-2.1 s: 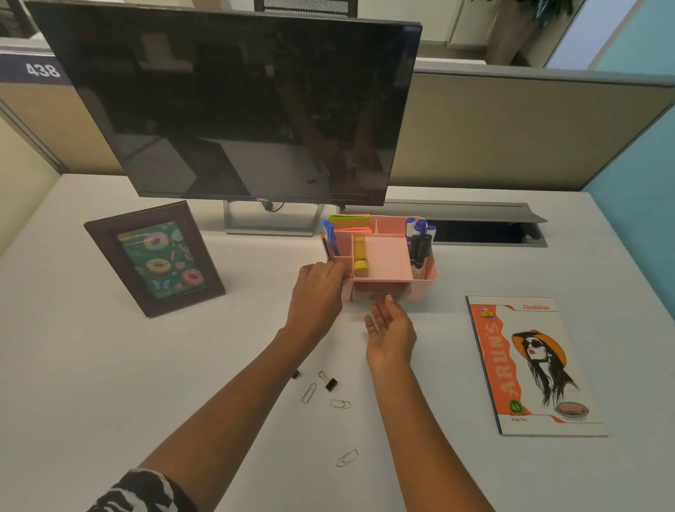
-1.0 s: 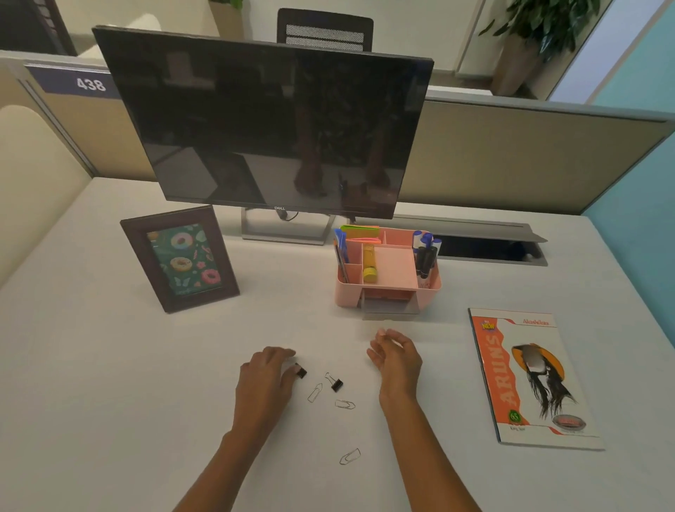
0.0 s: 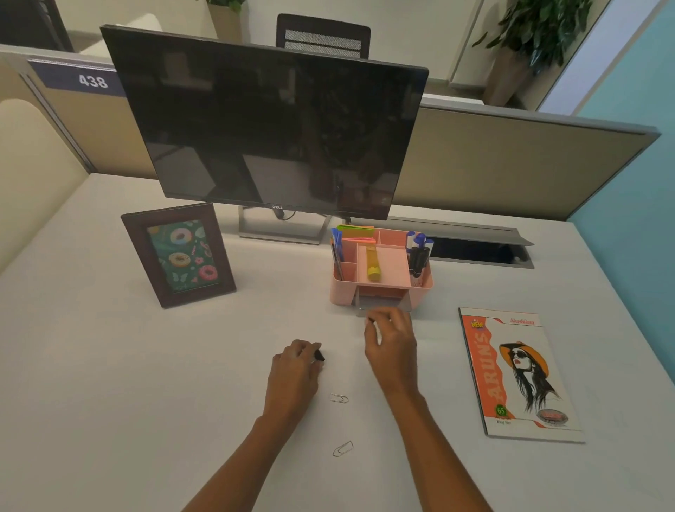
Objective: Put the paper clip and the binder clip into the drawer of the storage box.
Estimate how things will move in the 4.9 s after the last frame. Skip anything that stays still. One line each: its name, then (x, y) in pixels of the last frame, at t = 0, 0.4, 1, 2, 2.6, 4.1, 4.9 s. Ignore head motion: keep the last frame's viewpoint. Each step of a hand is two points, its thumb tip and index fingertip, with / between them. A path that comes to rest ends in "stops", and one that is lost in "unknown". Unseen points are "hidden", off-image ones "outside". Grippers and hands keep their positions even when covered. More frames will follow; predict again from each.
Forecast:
black binder clip: (319, 355) (331, 348) (355, 321) (383, 294) hidden hidden hidden
metal paper clip: hidden (379, 366) (379, 366) (379, 366) (379, 366) (378, 366) (357, 379)
left hand: (316, 362)/(319, 346) (326, 355)/(330, 338) (357, 334)/(359, 315) (369, 311)/(357, 278) (353, 304)/(354, 281) (326, 331)/(328, 309) (341, 404)/(337, 402)
right hand: (369, 322)/(369, 312) (376, 306)/(377, 296) (364, 324)/(363, 316) (390, 321)/(389, 316) (381, 306)/(381, 296) (380, 374)/(376, 357) (367, 377)/(360, 373)

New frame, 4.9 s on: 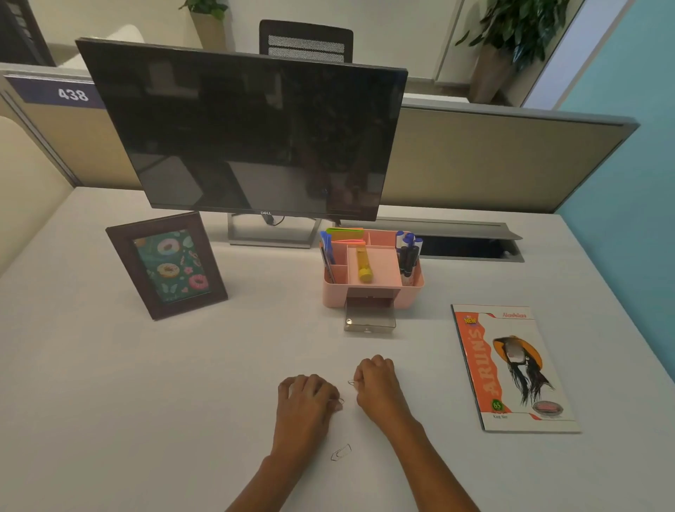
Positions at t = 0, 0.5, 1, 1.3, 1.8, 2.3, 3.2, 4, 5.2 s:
metal paper clip: (340, 400) (341, 395) (345, 365) (348, 347) hidden hidden hidden hidden hidden
metal paper clip: (306, 392) (306, 392) (306, 392) (306, 392) (306, 392) (306, 386) (344, 370) hidden hidden
metal paper clip: (341, 453) (341, 453) (341, 453) (341, 453) (341, 453) (341, 453) (341, 453) (343, 443) (358, 340)
left hand: (338, 408)/(334, 406) (340, 403)/(337, 401) (340, 361)/(346, 356) (337, 352)/(340, 347) (293, 375)/(301, 376) (307, 401)/(302, 396) (331, 375)/(332, 374) (351, 434)/(341, 426) (358, 334)/(347, 343)
right hand: (362, 379)/(355, 375) (372, 316)/(370, 311) (350, 364)/(344, 352) (359, 347)/(354, 339) (373, 322)/(371, 314) (343, 378)/(334, 373) (357, 366)/(353, 360) (376, 347)/(376, 340) (368, 346)/(363, 338)

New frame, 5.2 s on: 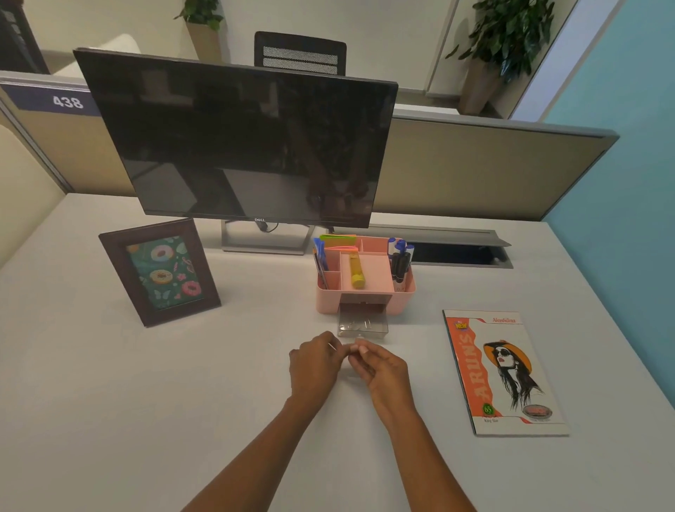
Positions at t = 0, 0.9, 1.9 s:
clear lower organizer drawer: (363, 324) (363, 325) (364, 307)
left hand: (351, 340)/(340, 348) (340, 330)/(331, 319) (341, 321)/(342, 311)
right hand: (361, 351)/(356, 343) (388, 339)/(387, 333) (377, 320)/(373, 315)

